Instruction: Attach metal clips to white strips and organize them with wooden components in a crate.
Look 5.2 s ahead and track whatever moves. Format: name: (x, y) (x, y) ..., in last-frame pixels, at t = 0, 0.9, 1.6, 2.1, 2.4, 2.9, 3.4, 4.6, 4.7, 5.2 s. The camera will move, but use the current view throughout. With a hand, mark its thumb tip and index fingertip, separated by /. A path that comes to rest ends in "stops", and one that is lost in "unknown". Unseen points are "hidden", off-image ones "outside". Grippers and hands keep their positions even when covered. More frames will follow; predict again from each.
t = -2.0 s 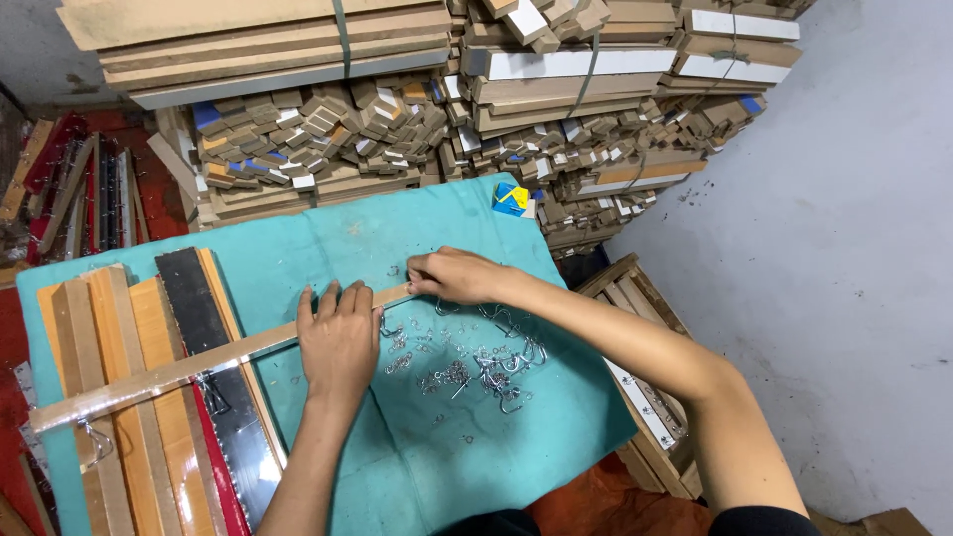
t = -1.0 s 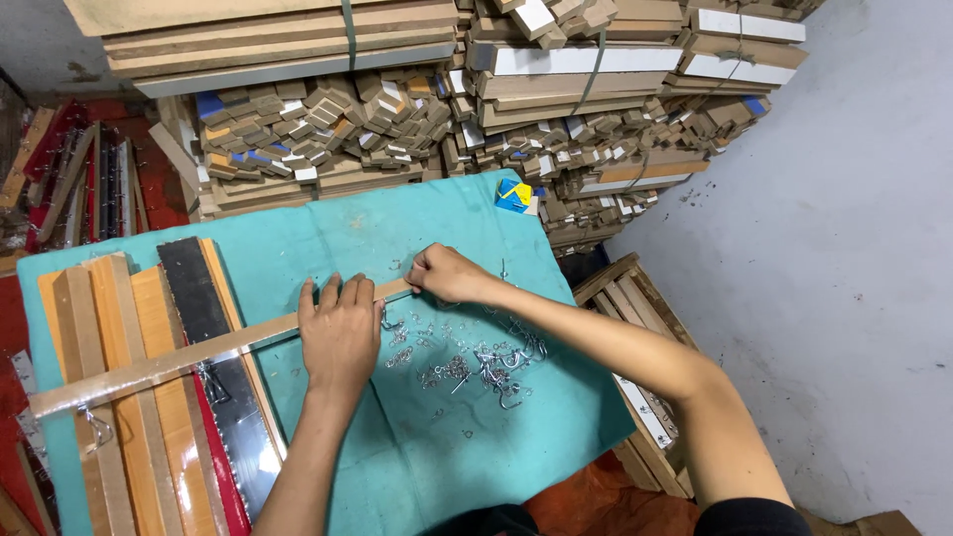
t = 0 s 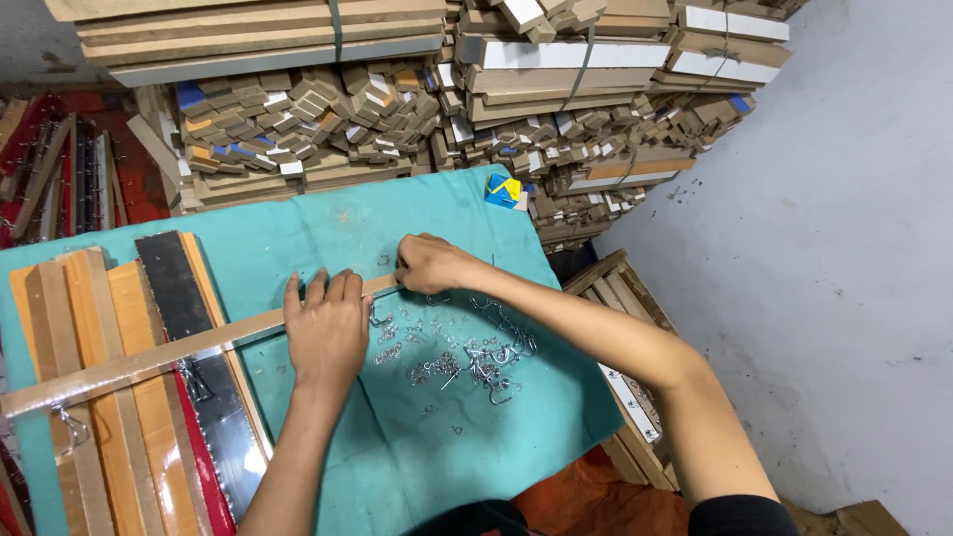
white-faced wooden strip with metal hooks: (231, 332) (224, 336) (311, 311) (350, 285) (353, 292) (356, 286) (372, 278) (357, 285) stops
left hand: (370, 297)/(352, 285) (369, 300)/(351, 286) (375, 290)/(357, 274) (394, 280)/(375, 259) (376, 297)/(373, 268) (342, 307)/(334, 285) (280, 331)/(254, 317) stops
right hand: (400, 276)/(413, 285) (415, 279)/(411, 284) (447, 246)/(448, 252) (468, 251)/(469, 252) (440, 292)/(438, 291) (394, 329)/(393, 323) (410, 320)/(402, 332) (278, 318)/(283, 321) (281, 318)/(285, 320) (283, 305)/(280, 306)

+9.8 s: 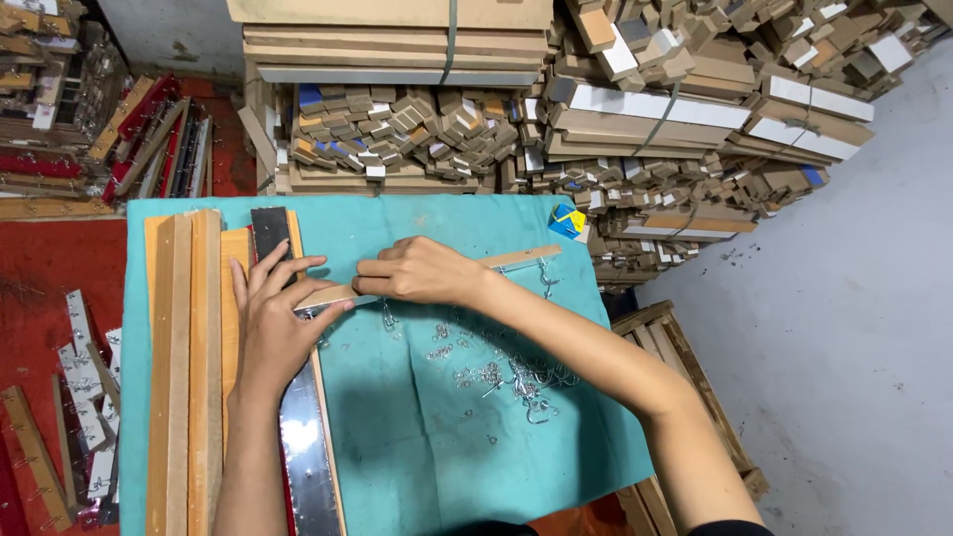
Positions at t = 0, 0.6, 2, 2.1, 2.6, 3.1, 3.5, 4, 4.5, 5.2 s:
right hand: (367, 277)/(367, 284) (367, 279)/(368, 285) (353, 282)/(369, 283) (353, 283)/(370, 283) (362, 284)/(369, 283) (359, 288)/(365, 285) (363, 287)/(364, 283) (353, 292)/(366, 287) stops

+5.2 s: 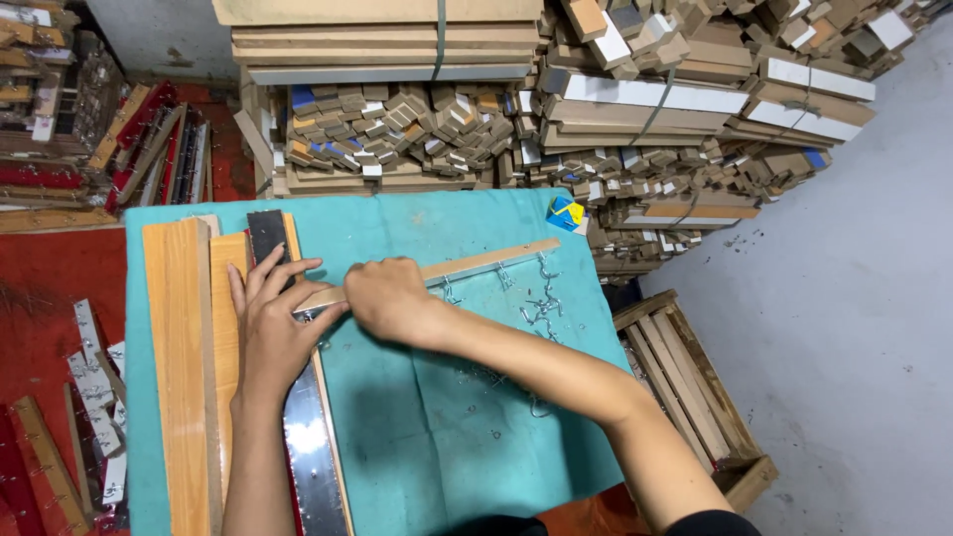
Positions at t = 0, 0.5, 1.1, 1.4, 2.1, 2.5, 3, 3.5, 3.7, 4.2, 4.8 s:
white-faced wooden strip with metal hooks: (430, 274) (430, 271) (430, 272) (428, 273) (430, 274) (438, 271) (437, 276) (474, 296) (537, 308) (658, 345) (722, 411)
left hand: (349, 306)/(333, 294) (349, 306)/(331, 295) (348, 305)/(331, 296) (348, 304)/(331, 295) (343, 299)/(329, 295) (324, 280)/(318, 303) (313, 278)/(318, 299) (359, 272)/(353, 277) (447, 276)/(442, 275) (644, 370)/(678, 325) (708, 395)/(720, 392)
right hand: (354, 292)/(366, 293) (363, 291)/(354, 285) (356, 289)/(364, 287) (360, 287)/(361, 289) (363, 290)/(366, 288) (444, 293)/(436, 266) (454, 281)/(452, 249) (508, 290)/(485, 260) (554, 306)/(536, 278) (677, 369)/(689, 339) (734, 443)/(729, 425)

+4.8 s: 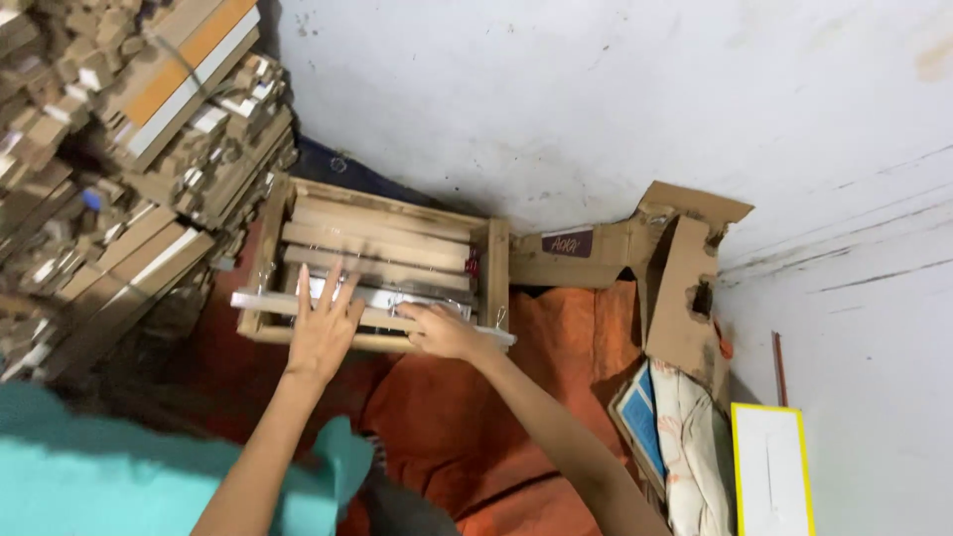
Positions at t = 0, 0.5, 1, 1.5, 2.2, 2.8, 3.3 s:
white-faced wooden strip with metal hooks: (375, 319) (370, 303) (373, 282) (368, 280) (365, 282) (373, 283) (373, 290)
left hand: (349, 318)/(355, 305) (361, 304)/(347, 293) (359, 292)/(354, 266) (354, 297)/(348, 269) (350, 305)/(339, 270) (358, 309)/(353, 269) (347, 313)/(352, 274)
right hand: (409, 336)/(395, 318) (402, 313)/(398, 296) (397, 295)/(396, 277) stops

